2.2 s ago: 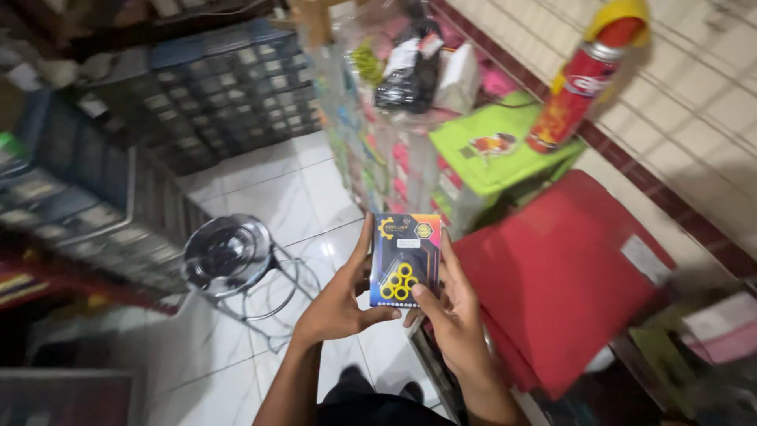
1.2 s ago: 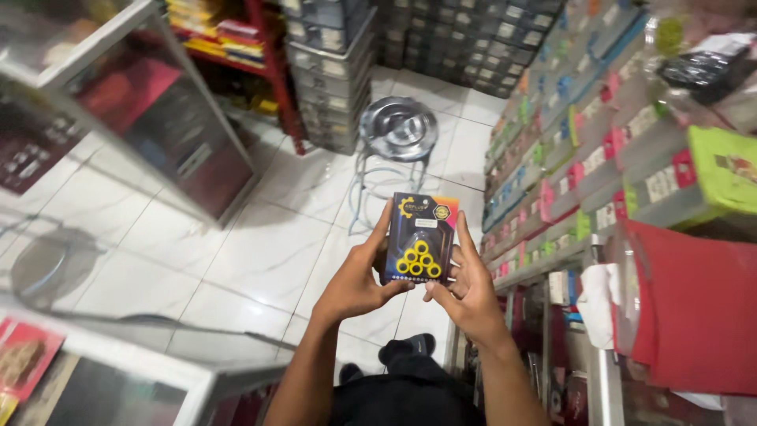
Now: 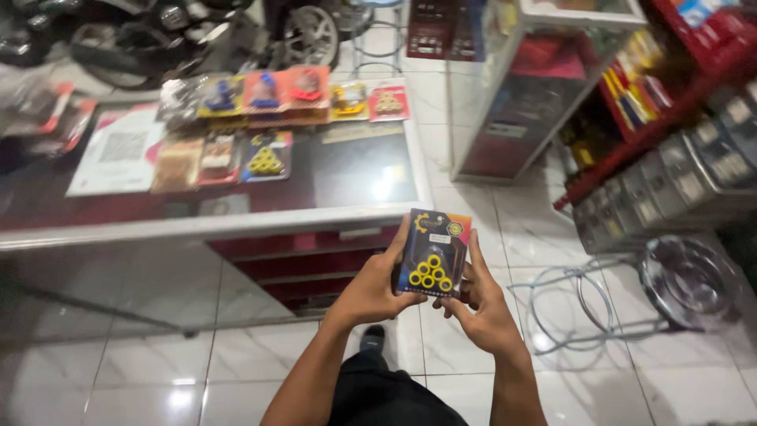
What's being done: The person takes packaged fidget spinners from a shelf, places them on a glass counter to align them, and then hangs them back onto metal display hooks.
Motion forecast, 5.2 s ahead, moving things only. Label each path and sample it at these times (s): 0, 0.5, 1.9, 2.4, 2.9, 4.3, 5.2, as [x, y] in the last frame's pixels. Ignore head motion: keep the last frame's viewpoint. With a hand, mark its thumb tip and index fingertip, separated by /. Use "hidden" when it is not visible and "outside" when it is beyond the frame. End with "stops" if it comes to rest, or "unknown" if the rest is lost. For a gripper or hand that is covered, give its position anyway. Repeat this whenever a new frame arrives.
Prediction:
blister pack of yellow rings: [434, 254] [352, 268] outside outside outside outside outside
left hand: [423, 300]/[404, 209] [354, 316]/[302, 238] outside outside outside outside outside
right hand: [446, 300]/[476, 231] [376, 308]/[382, 230] outside outside outside outside outside

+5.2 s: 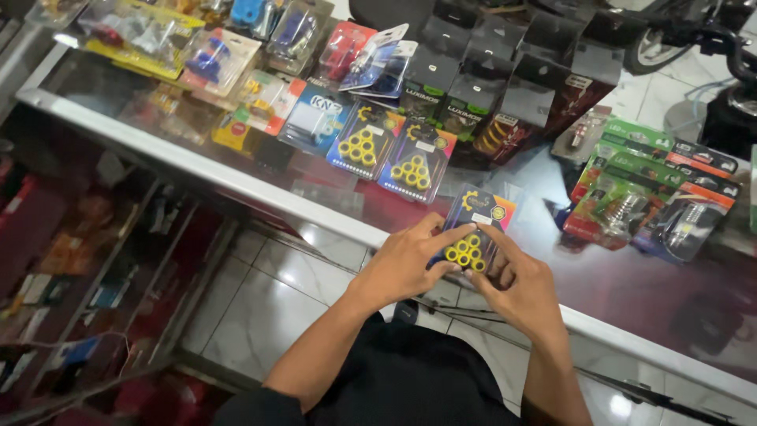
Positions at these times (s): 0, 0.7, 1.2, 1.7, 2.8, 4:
blister pack of yellow rings: [475, 232] [478, 197] [477, 190] [471, 182] [468, 177] [474, 181]
left hand: [453, 268]/[473, 224] [454, 235]/[464, 194] [426, 193]/[434, 165] [419, 201]/[434, 155] [420, 202]/[434, 158] [442, 220]/[461, 179]
right hand: [471, 275]/[484, 224] [466, 240]/[488, 197] [466, 229]/[488, 185] [464, 221]/[481, 179] [462, 215]/[478, 174] [478, 235]/[508, 202]

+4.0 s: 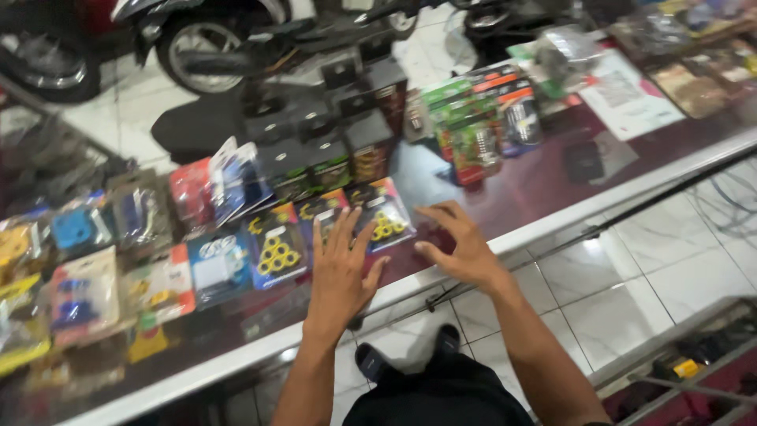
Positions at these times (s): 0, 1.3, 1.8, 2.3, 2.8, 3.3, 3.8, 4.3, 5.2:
left hand: [386, 260]/[373, 222] outside outside outside outside outside outside outside outside
right hand: [418, 248]/[416, 209] outside outside outside outside outside outside outside outside

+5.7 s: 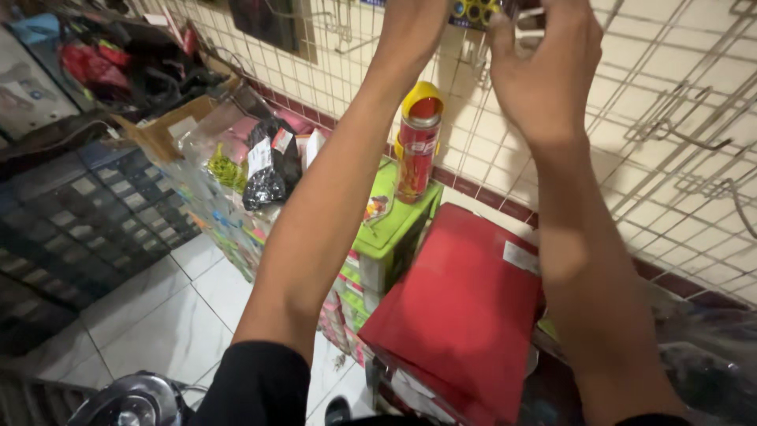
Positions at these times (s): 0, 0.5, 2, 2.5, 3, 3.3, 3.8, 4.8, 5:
blister pack of yellow rings: [475, 11] outside outside outside [420, 7] [389, 90] [320, 265] outside outside
right hand: [502, 18]/outside outside outside outside outside [402, 66]/[396, 43] [320, 242]/[309, 230] outside outside

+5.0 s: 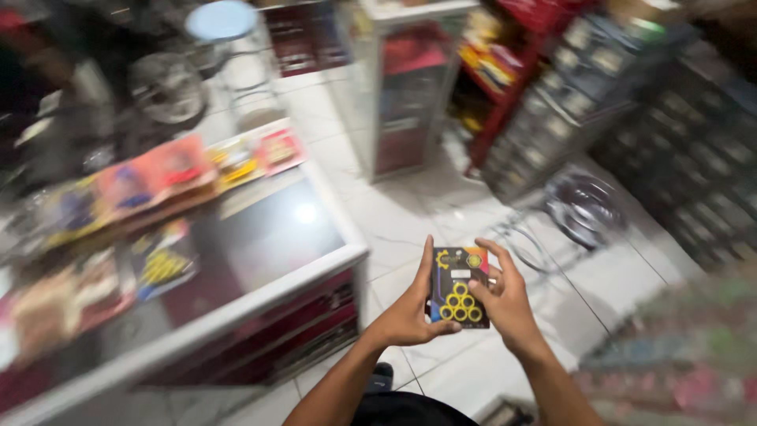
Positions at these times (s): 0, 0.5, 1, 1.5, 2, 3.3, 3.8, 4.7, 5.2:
blister pack of yellow rings: [459, 288] [335, 416] outside outside outside outside outside outside outside
left hand: [458, 326]/[424, 238] [341, 419]/[302, 370] outside outside outside outside outside outside outside
right hand: [470, 285]/[477, 242] [452, 280]/[438, 290] [379, 284]/[377, 313] outside outside outside outside outside outside

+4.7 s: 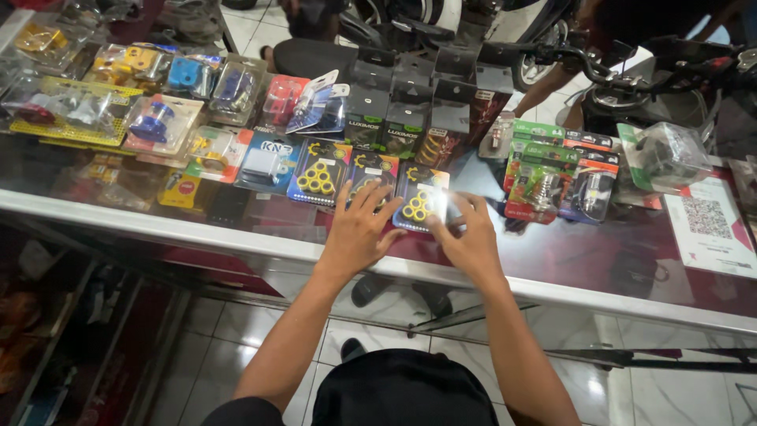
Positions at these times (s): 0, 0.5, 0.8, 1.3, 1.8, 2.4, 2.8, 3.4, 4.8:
blister pack of yellow rings: [420, 199] [420, 200] [420, 199] [420, 196] [429, 193] [474, 219] hidden hidden hidden
left hand: [403, 234]/[400, 200] [392, 230]/[396, 205] [390, 228]/[395, 205] [392, 229]/[394, 204] [398, 230]/[399, 205] [540, 333]/[555, 321] outside outside outside
right hand: [431, 221]/[443, 191] [432, 233]/[427, 204] [433, 234]/[428, 203] [432, 233]/[429, 202] [441, 239]/[447, 206] [605, 374]/[617, 353] outside outside outside

